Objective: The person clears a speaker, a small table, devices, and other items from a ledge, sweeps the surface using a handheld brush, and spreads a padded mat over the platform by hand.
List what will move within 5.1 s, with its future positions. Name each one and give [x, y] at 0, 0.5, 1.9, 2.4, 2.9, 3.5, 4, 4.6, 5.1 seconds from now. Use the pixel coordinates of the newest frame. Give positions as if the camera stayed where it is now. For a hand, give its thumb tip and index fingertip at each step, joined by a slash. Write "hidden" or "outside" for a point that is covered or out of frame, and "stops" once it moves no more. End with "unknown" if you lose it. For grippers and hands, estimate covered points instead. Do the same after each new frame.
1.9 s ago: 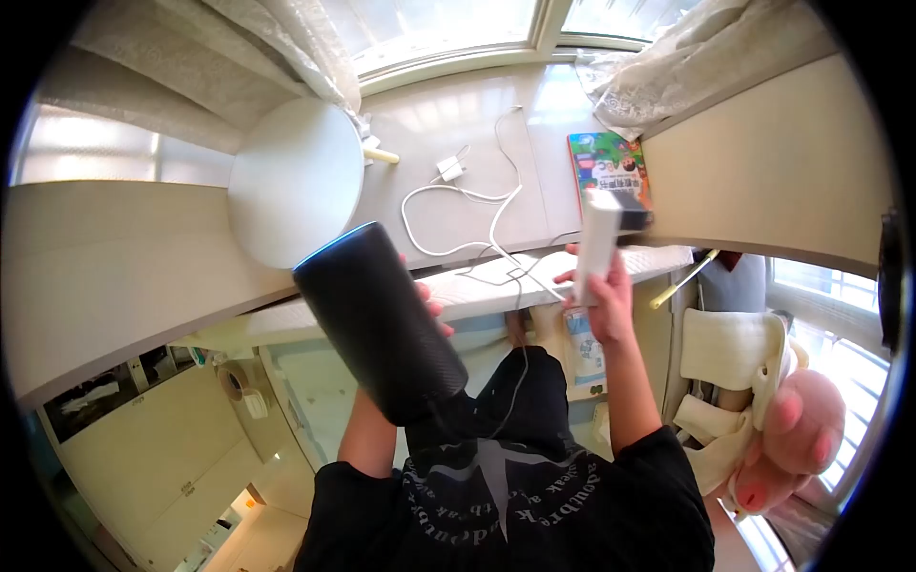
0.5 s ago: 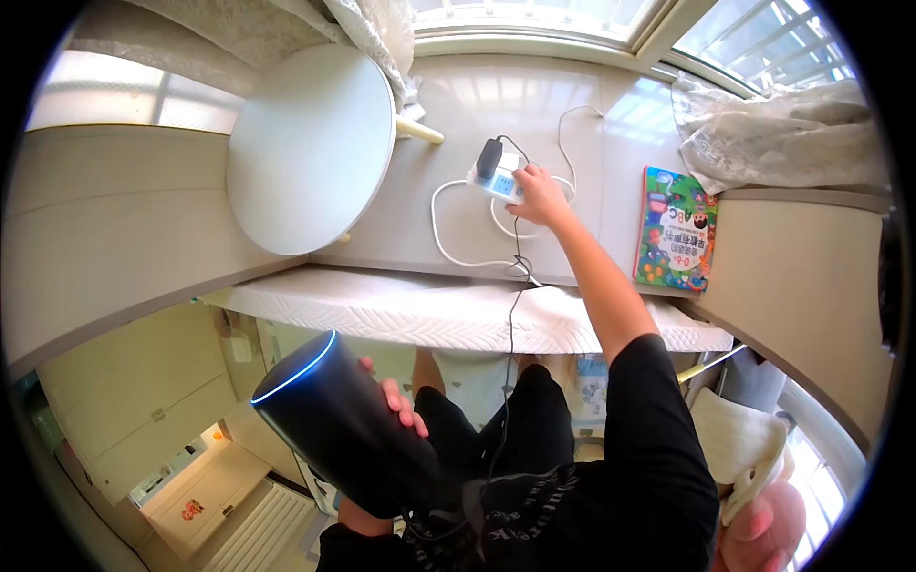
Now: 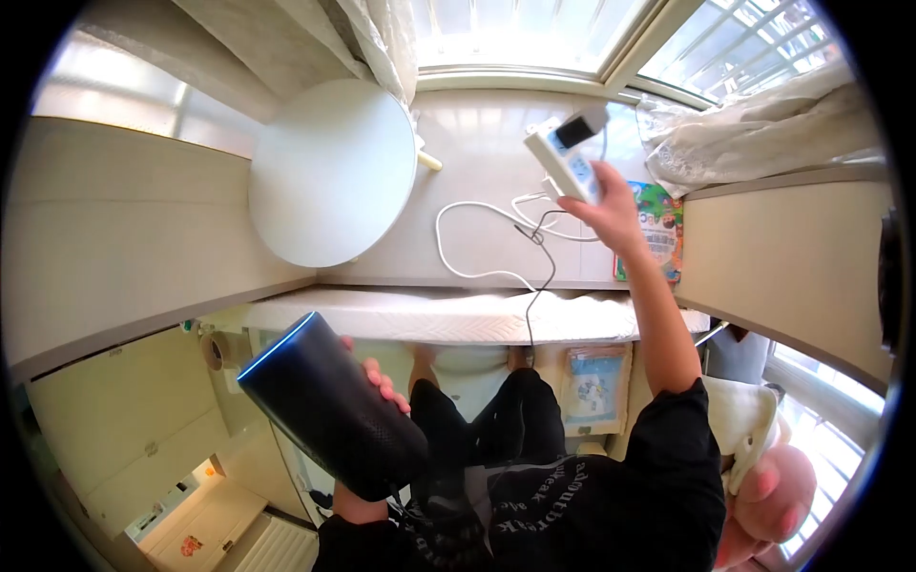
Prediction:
black cylindrical speaker: [335, 406] [262, 400] [587, 458] [607, 422] [599, 401] stops
white power strip with plugs and cords: [564, 163] [834, 326] [605, 518] [603, 443] [603, 421] [605, 430] stops
left hand: [313, 390]/[343, 338] [219, 380]/[256, 349] [606, 484]/[611, 454] [630, 430]/[622, 424] [621, 413]/[614, 393] [603, 419]/[612, 393] [539, 415]/[530, 386] [258, 276]/[268, 262] [277, 224]/[291, 214]
right hand: [562, 202]/[576, 171] [785, 411]/[830, 352] [602, 520]/[602, 521] [603, 447]/[603, 452] [605, 426]/[603, 430] [604, 435]/[611, 436] [603, 400]/[601, 400] [387, 273]/[408, 245] [368, 218]/[382, 202]

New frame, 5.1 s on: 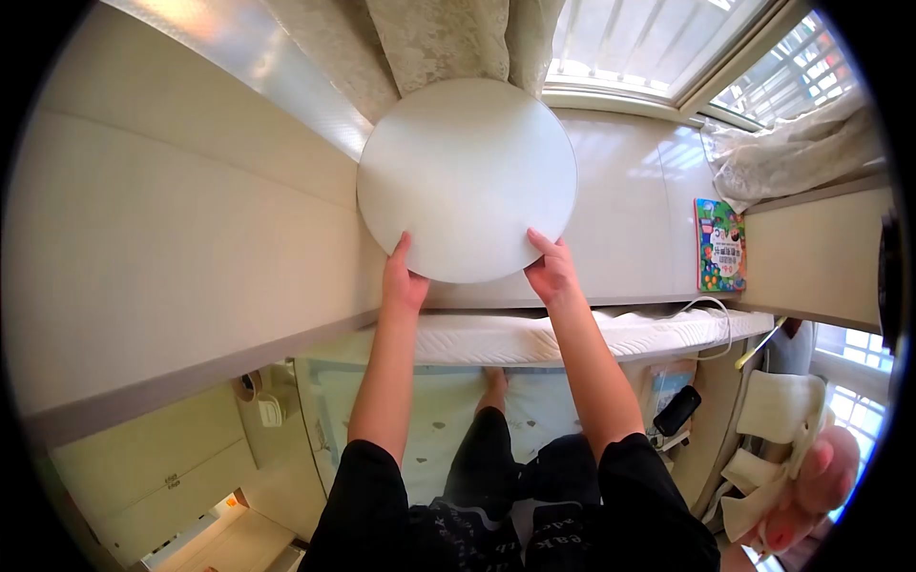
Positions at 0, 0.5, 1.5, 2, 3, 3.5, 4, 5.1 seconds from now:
small round white table: [467, 180] [479, 175] [797, 410] [727, 535] [639, 534] [643, 507] [645, 503] [621, 501]
left hand: [404, 232]/[414, 222] [403, 251]/[417, 235] [711, 454]/[719, 414] [728, 516]/[726, 505] [662, 474]/[654, 470] [645, 464]/[634, 462] [642, 458]/[632, 456] [686, 348]/[674, 328]
right hand: [530, 228]/[534, 213] [563, 247]/[566, 228] [766, 507]/[772, 471] outside [622, 536]/[632, 537] [639, 490]/[646, 497] [644, 485]/[644, 490] [753, 351]/[747, 352]

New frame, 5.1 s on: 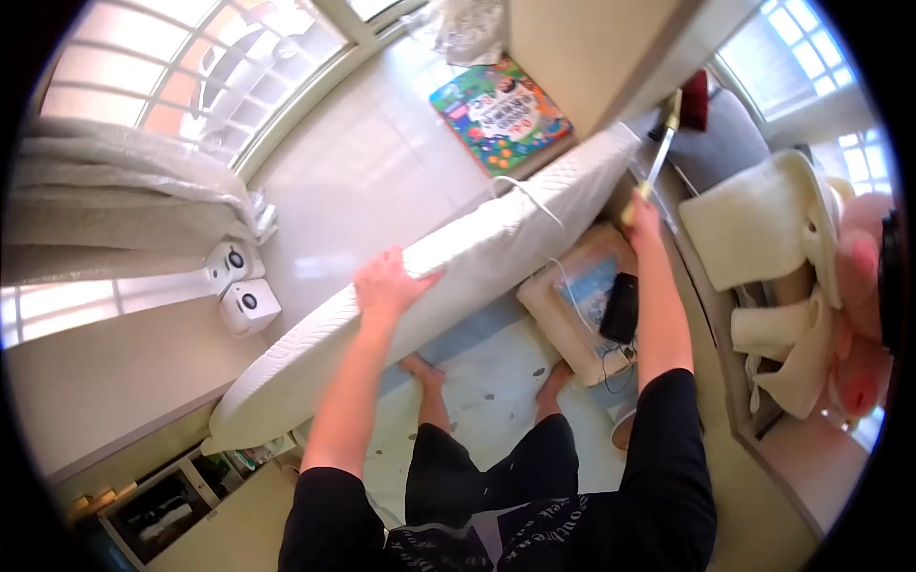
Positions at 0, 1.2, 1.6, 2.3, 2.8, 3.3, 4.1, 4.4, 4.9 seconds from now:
yellow hand brush with dark red bristles: [673, 122] [501, 208] [373, 202] [389, 96] [364, 159] [355, 105] [326, 210] [368, 234] [406, 267]
white projector with tan strap: [249, 306] [249, 306] [245, 304] [244, 309] [242, 296] [224, 311] [225, 324] [221, 306] [236, 253]
left hand: [437, 274]/[396, 266] [240, 302]/[213, 293] [247, 308]/[214, 303] [237, 316]/[209, 303] [223, 306]/[201, 303] [200, 320]/[191, 327] [198, 336]/[195, 344] [191, 318]/[190, 324] [208, 264]/[199, 267]
right hand: [634, 187]/[634, 194] [469, 391]/[477, 391] [372, 374]/[380, 368] [413, 173]/[427, 173] [404, 166]/[427, 163] [385, 118]/[404, 115] [366, 203]/[383, 197] [399, 181]/[417, 167] [444, 202]/[464, 185]

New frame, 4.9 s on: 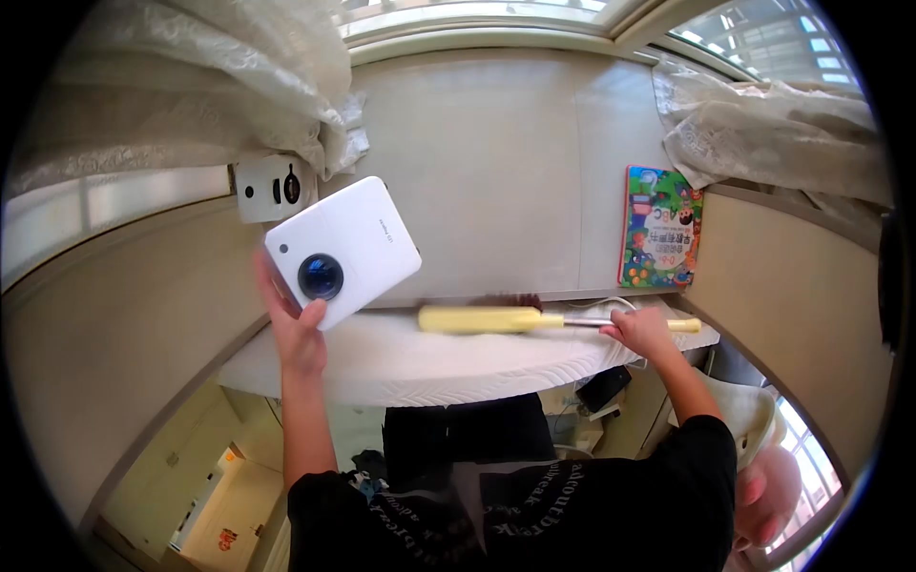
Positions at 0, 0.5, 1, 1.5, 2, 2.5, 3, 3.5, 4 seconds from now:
yellow hand brush with dark red bristles: [508, 317] [733, 229] [701, 229] [587, 185] [596, 190] [711, 220] [681, 254] [695, 252] [711, 253]
white projector with tan strap: [342, 252] [559, 172] [629, 159] [617, 164] [617, 164] [617, 164] [617, 164] [617, 164] [641, 169]
white projector with strap and black dots: [273, 189] [273, 189] [273, 189] [273, 189] [278, 187] [476, 143] [612, 79] [626, 82] [617, 80]
left hand: [323, 303]/[266, 249] [568, 212]/[543, 126] [633, 199]/[638, 128] [332, 185]/[272, 164] [297, 194]/[245, 168] [493, 180]/[471, 103] [616, 112]/[642, 64] [636, 112]/[646, 56] [631, 205]/[671, 146]
right hand: [605, 329]/[624, 323] [703, 345]/[688, 359] [681, 356]/[666, 366] [629, 341]/[622, 345] [622, 353]/[616, 359] [670, 371]/[655, 374] [671, 391]/[658, 391] [674, 382]/[661, 385] [676, 377]/[660, 380]

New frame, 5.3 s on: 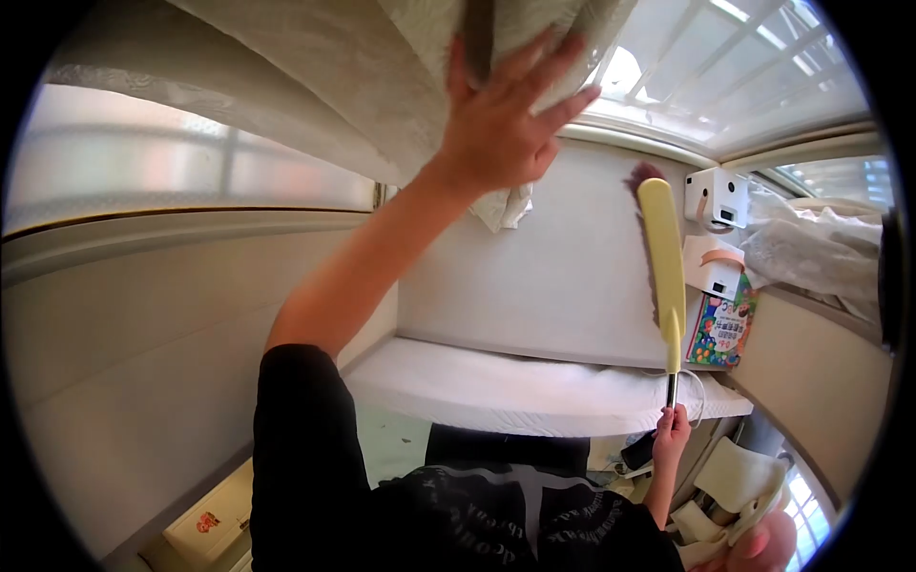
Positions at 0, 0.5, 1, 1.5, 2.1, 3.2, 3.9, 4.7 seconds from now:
yellow hand brush with dark red bristles: [661, 272] [619, 271] [586, 282] [572, 281] [563, 292] [560, 301] [475, 164] [456, 208]
beige lace curtain: [386, 86] outside outside outside [253, 41] [248, 136] [255, 117] [256, 132]
right hand: [667, 407]/[662, 415] [630, 427]/[631, 431] [616, 435]/[624, 436] [613, 434]/[622, 433] [615, 426]/[624, 426] [616, 410]/[621, 407] [551, 207]/[558, 203] [533, 237]/[540, 237]

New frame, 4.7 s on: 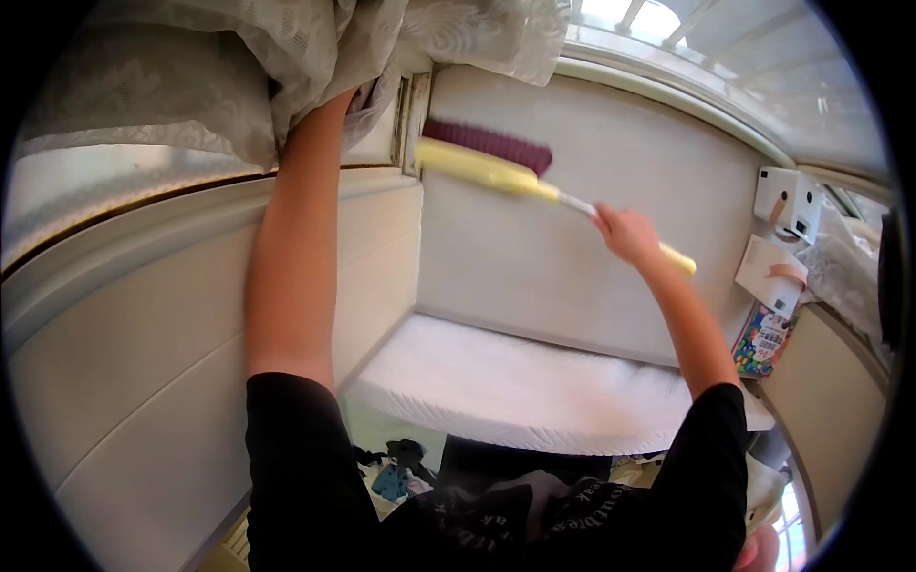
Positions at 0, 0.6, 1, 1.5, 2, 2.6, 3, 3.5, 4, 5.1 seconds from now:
yellow hand brush with dark red bristles: [501, 169] [503, 261] [579, 127] [524, 287] [529, 354] [591, 371] [685, 279] [729, 208] [685, 257] [618, 269]
beige lace curtain: [243, 79] hidden hidden hidden hidden [369, 42] [394, 24] [328, 36] [315, 36] [302, 61]
right hand: [594, 216]/[602, 216] [595, 304]/[599, 297] [654, 223]/[655, 215] [639, 316]/[638, 310] [627, 357]/[627, 352] [679, 386]/[682, 380] [723, 379]/[723, 374] [743, 322]/[742, 318] [727, 359]/[728, 350] [652, 263]/[658, 233]

